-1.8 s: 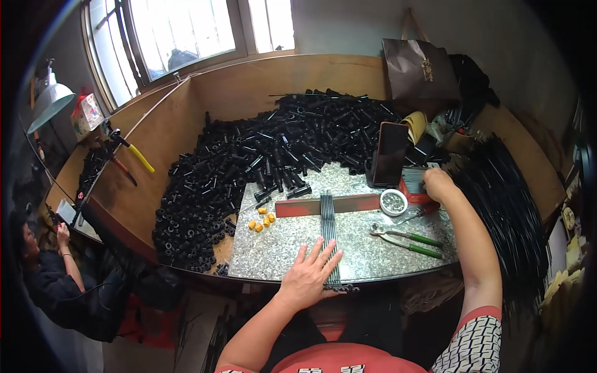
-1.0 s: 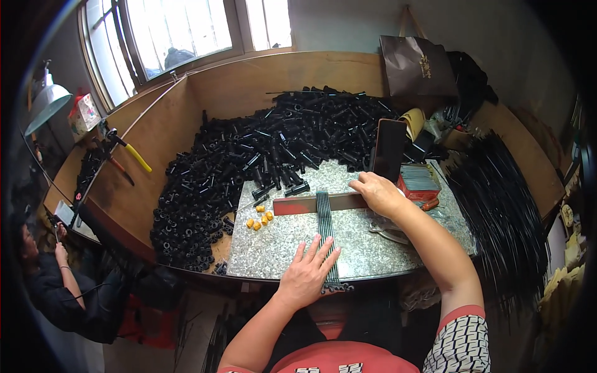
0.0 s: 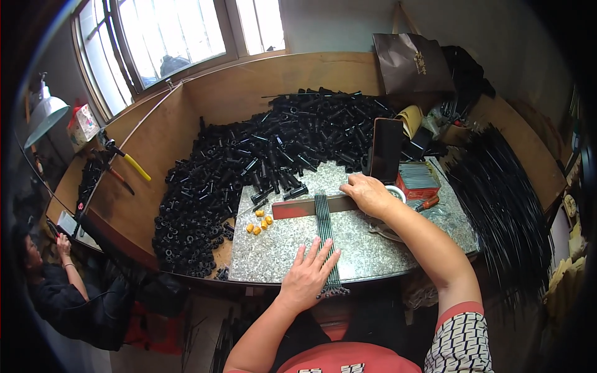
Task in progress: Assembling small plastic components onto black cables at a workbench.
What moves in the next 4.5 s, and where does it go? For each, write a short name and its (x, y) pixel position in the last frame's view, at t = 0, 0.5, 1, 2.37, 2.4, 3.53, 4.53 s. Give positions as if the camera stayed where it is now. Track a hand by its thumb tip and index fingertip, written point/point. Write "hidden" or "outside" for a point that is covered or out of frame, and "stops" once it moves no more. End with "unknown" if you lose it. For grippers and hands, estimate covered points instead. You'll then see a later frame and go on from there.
bundle of thin black rods: (325, 241) (325, 241) (325, 241) (326, 241) (326, 241) (329, 242) (321, 257)
right hand: (351, 192)/(349, 192) (348, 193)/(346, 191) (345, 193)/(343, 191) (423, 176)/(423, 173) (424, 177)/(424, 175) (427, 180)/(427, 179) (429, 171)/(429, 169)

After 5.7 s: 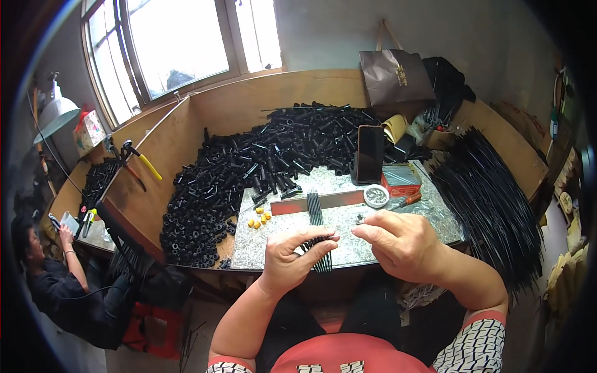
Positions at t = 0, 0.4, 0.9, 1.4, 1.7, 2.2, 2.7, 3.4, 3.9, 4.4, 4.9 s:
bundle of thin black rods: (319, 244) (320, 245) (325, 243) (329, 246) (326, 249) (332, 246) (328, 244) (299, 276) (364, 229) (331, 275) (345, 269)
thin silver wire: hidden hidden hidden (351, 235) (337, 245) (326, 197) hidden hidden hidden hidden hidden
left hand: (332, 244)/(333, 232) (334, 244)/(334, 234) (342, 247)/(340, 235) (350, 261)/(345, 239) (348, 267)/(345, 245) (339, 277)/(335, 241) (338, 230)/(336, 233) (278, 267)/(287, 265) (340, 302)/(347, 297) (301, 258)/(296, 246) (349, 255)/(343, 218)
right hand: (378, 238)/(361, 229) (378, 236)/(361, 228) (382, 235)/(370, 224) (369, 247)/(355, 232) (347, 255)/(334, 233) (348, 209)/(345, 195) (370, 90)/(373, 42) (344, 265)/(323, 271) (342, 245)/(342, 250) (321, 287)/(325, 285) (335, 293)/(323, 283)

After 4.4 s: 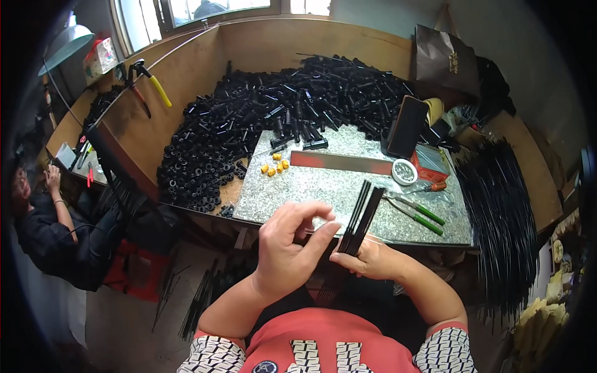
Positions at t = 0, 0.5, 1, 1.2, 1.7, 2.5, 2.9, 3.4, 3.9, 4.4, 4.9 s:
bundle of thin black rods: (347, 247) (373, 247) (360, 270) (349, 269) (347, 268) (339, 271) (335, 282) (337, 283) (340, 279) (341, 271) (334, 273)
small black plastic notch cap: hidden hidden hidden hidden hidden (326, 192) (308, 200) (342, 332) (362, 316) (355, 279) (301, 235)
thin silver wire: (359, 236) hidden hidden hidden hidden (333, 233) (330, 239) (332, 235) (331, 237) stops
left hand: (328, 225)/(325, 209) (385, 234)/(391, 190) (374, 314)/(378, 215) (286, 179)/(278, 163) (235, 165)/(238, 163) (330, 198)/(327, 180) (309, 205)/(303, 188) (337, 356)/(366, 337) (360, 340)/(368, 323) (368, 315)/(372, 286) (323, 247)/(322, 239)
right hand: (334, 259)/(337, 257) (351, 271)/(338, 255) (343, 257)/(334, 251) (343, 248)/(337, 255) (344, 246)/(342, 250) (338, 246)/(335, 254) (338, 252)/(334, 259) (340, 249)/(338, 258) (340, 243)/(340, 252) (339, 244)/(337, 251) (334, 258)/(330, 260)

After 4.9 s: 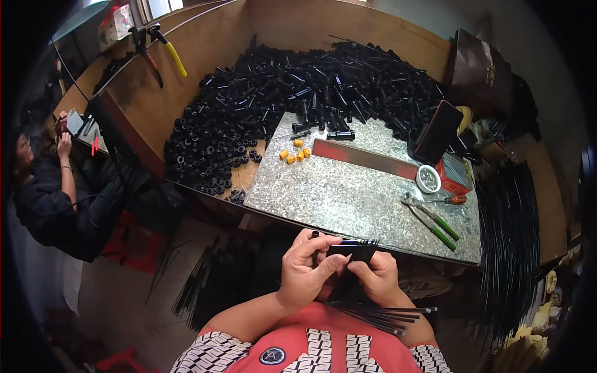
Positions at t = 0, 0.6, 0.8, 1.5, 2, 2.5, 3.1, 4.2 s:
small black plastic notch cap: (319, 236) (323, 214) (322, 211) (335, 208) (343, 206) (343, 207) (344, 206) (341, 201)
thin silver wire: (347, 243) (343, 237) (342, 235) (338, 229) (341, 221) (342, 219) stops
left hand: (341, 252)/(341, 243) (336, 225)/(346, 214) (329, 214)/(332, 192) (331, 205)/(336, 188) (338, 206)/(343, 189) stops
right hand: (349, 263)/(344, 264) (353, 248)/(346, 251) (355, 242)/(347, 249) (347, 244)/(341, 249) stops

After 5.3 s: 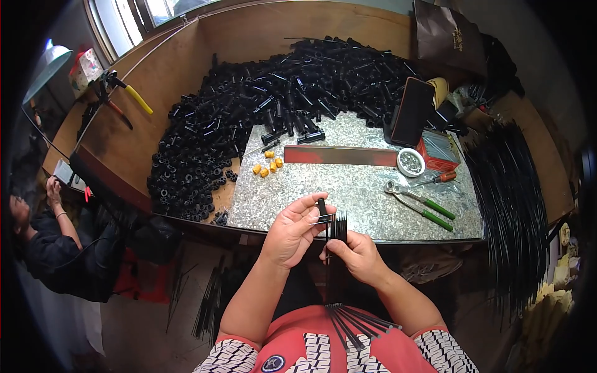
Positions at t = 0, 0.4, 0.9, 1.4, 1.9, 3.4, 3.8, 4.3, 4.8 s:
small black plastic notch cap: (323, 212) (325, 211) (324, 212) (330, 214) (327, 211) (333, 213) stops
left hand: (316, 211)/(324, 194) (320, 226)/(326, 207) (324, 226)/(326, 209) (330, 228)/(334, 211) (322, 220)/(324, 211) (322, 218)/(338, 214) (320, 223)/(337, 217) (324, 225)/(342, 222) (321, 222)/(335, 222)
right hand: (330, 242)/(326, 250) (329, 240)/(326, 247) (326, 247)/(327, 250) (330, 248)/(326, 245) (328, 243)/(330, 248) (330, 245)/(340, 258) (333, 245)/(334, 259) (335, 246)/(334, 259) (360, 302)/(349, 282)

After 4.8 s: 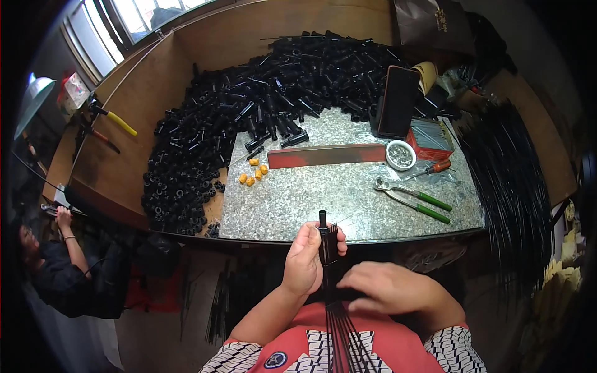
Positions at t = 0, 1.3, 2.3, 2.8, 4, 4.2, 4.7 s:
bundle of thin black rods: (331, 278) (332, 259) (338, 255) (346, 256) (340, 263) stops
small black plastic notch cap: (323, 222) (331, 201) (341, 206) (351, 216) (342, 212) stops
black plastic runner tube: (295, 141) (295, 141) (295, 141) (295, 141) (305, 134) (307, 129) (333, 179)
left hand: (312, 228)/(326, 226) (323, 209)/(344, 203) (329, 217)/(351, 210) (338, 224)/(359, 220) (333, 223)/(354, 216) stops
right hand: (356, 305)/(344, 287) (348, 291)/(330, 268) (273, 171)/(270, 160) outside (314, 141)/(311, 133) (311, 141)/(306, 119) (336, 181)/(330, 156)

